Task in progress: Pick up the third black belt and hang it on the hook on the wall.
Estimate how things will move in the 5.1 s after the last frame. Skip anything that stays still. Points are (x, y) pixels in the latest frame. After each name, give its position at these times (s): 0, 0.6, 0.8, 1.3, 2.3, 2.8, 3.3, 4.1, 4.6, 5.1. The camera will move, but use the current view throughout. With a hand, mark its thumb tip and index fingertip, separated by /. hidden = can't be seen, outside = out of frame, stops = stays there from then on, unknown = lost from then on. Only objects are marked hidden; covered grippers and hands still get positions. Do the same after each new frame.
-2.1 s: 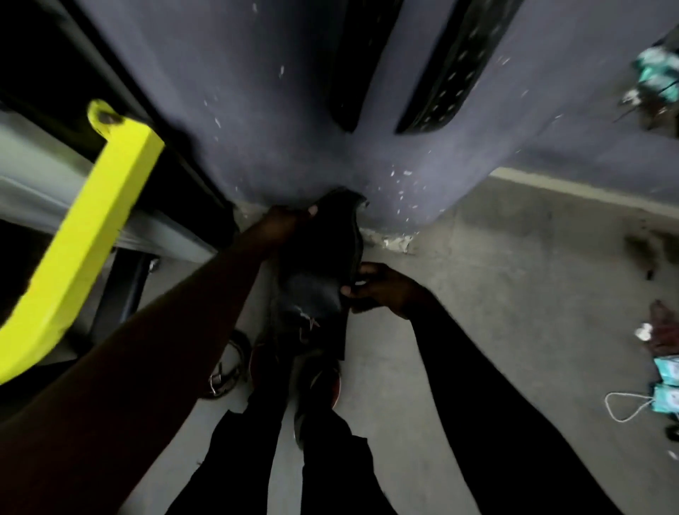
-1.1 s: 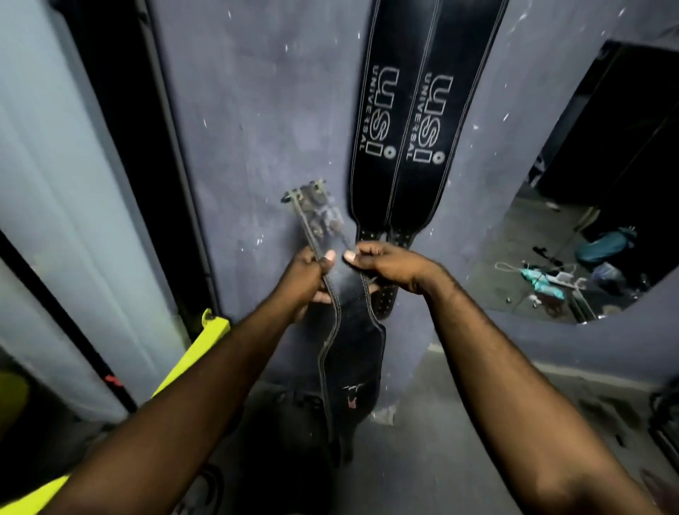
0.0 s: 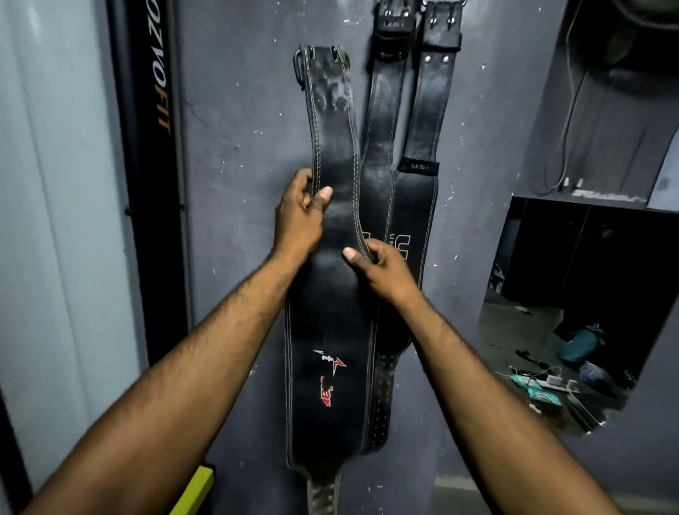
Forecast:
black leather belt with red logo: (331, 329) (345, 320) (350, 322) (350, 326) (353, 327) (351, 336) (360, 318) (364, 314) (363, 315) (360, 323)
left hand: (327, 188)/(320, 180) (325, 185)/(320, 172) (321, 184)/(312, 175) (320, 187)/(306, 175) (330, 195)/(321, 189) (368, 204)/(360, 190) (359, 270)/(356, 240) (350, 318)/(346, 285) (338, 361)/(340, 334) (343, 291)/(347, 299)
right hand: (344, 255)/(352, 261) (354, 296)/(364, 275) (357, 299)/(365, 280) (361, 346)/(363, 323) (372, 384)/(366, 372) (383, 211)/(385, 206) (396, 188)/(399, 185) (408, 194)/(406, 189) (407, 181)/(408, 178) (408, 190)/(406, 184)

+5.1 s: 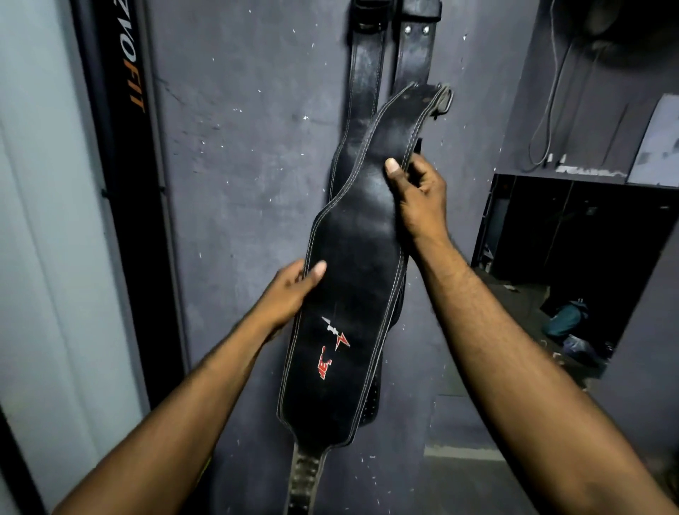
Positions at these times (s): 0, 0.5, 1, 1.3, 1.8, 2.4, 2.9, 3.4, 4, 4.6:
black leather belt with red logo: (344, 297) (335, 369) (319, 393) (300, 387) (283, 316) (323, 210) (316, 208) (310, 208) (319, 212) (324, 209)
left hand: (326, 267)/(331, 276) (344, 234)/(343, 232) (307, 208)/(291, 197) (304, 209)/(292, 189) (302, 143)/(288, 112) outside outside (306, 111)/(303, 95) (301, 172)/(297, 159) (307, 220)/(299, 208)
right hand: (388, 164)/(385, 158) (366, 194)/(371, 199) (329, 220)/(333, 206) (324, 204)/(336, 183) (320, 147)/(336, 114) outside outside (324, 118)/(334, 95) (323, 171)/(339, 161) (321, 221)/(342, 201)

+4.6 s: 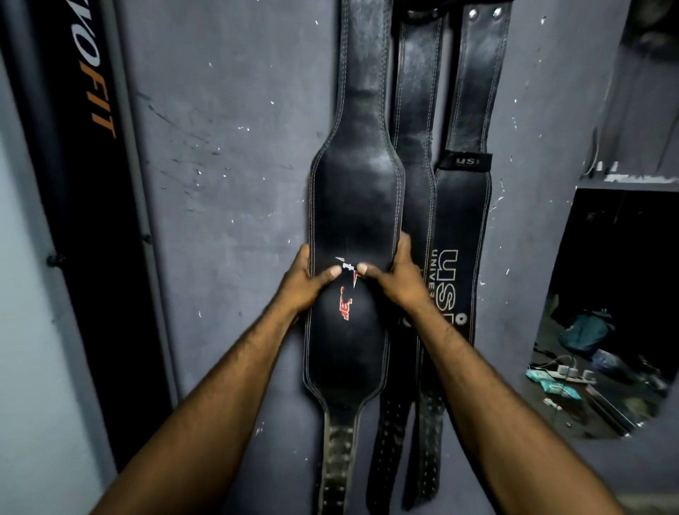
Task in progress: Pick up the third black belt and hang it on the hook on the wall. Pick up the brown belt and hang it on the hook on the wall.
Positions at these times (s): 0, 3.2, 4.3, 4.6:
black leather belt with red logo: (352, 244) outside stops
brown belt: hidden outside (443, 455) (415, 454)
left hand: (342, 267)/(327, 249) outside (421, 287)/(396, 283) (388, 227)/(357, 222)
right hand: (360, 267)/(385, 238) outside (475, 282)/(466, 296) (431, 297)/(436, 306)

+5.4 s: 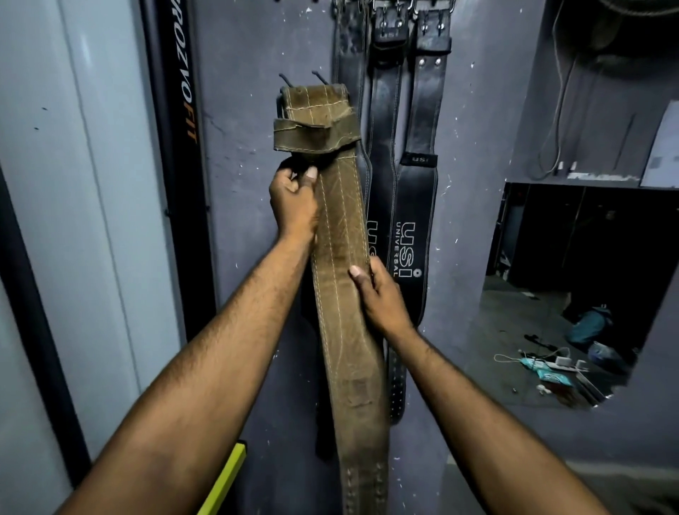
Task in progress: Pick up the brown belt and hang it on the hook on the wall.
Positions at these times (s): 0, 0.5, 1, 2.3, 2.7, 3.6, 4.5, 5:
brown belt: (346, 308) (346, 295) (337, 287) (350, 283) (349, 290) (353, 308) (297, 321) (311, 220)
left hand: (311, 172)/(304, 170) (318, 166)/(312, 166) (309, 140)/(307, 141) (353, 270)/(345, 244) (352, 298)/(345, 272) (327, 199)/(348, 206) (304, 184)/(293, 155) (296, 79)/(284, 51)
right hand: (354, 269)/(352, 269) (360, 301)/(359, 294) (345, 362)/(342, 345) (385, 135)/(386, 138) (378, 141)/(379, 143) (368, 180)/(368, 179) (333, 177)/(340, 175) (323, 66)/(328, 66)

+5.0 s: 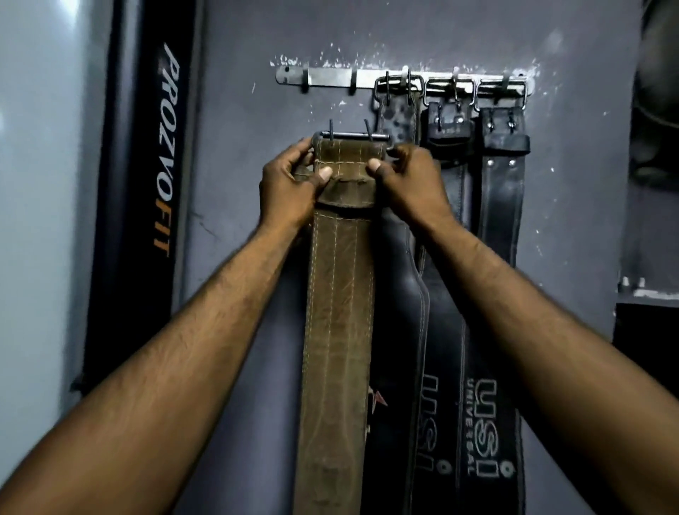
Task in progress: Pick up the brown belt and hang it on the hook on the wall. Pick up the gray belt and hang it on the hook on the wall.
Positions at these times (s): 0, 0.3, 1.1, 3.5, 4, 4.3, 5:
brown belt: (337, 382) (341, 309) (325, 308) hidden hidden hidden hidden
left hand: (328, 176)/(313, 142) (334, 106)/(323, 82) (340, 196)/(301, 148) unknown
right hand: (368, 162)/(372, 162) (368, 91)/(374, 97) (369, 168)/(372, 142) unknown

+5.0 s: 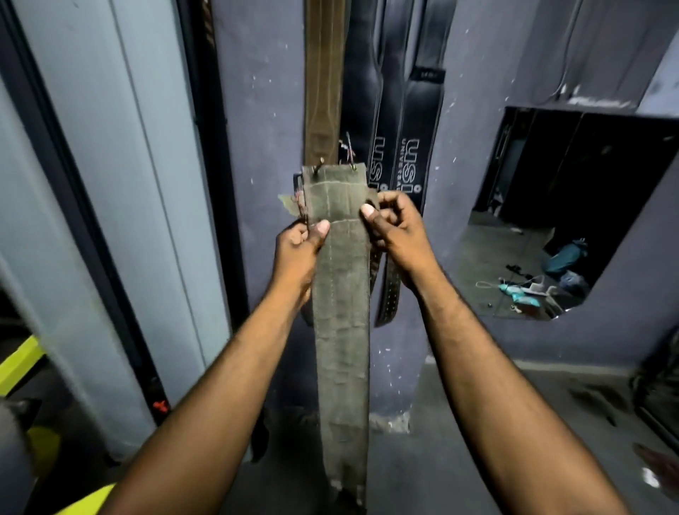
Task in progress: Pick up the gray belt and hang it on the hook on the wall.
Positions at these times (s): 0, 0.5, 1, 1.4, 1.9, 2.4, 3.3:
gray belt: (342, 340) (350, 280) (361, 269) (358, 265) (349, 250) (342, 245) (354, 268)
left hand: (325, 226)/(333, 223) (329, 157)/(333, 168) (321, 126)/(319, 142) (324, 95)/(318, 116) (315, 88)/(316, 109) (289, 80)/(293, 91) (358, 158)/(358, 143)
right hand: (365, 213)/(370, 209) (361, 207)/(358, 217) (362, 216)/(357, 221) (367, 237)/(360, 244) (365, 269)/(359, 259) (363, 282)/(354, 287) (374, 121)/(373, 112)

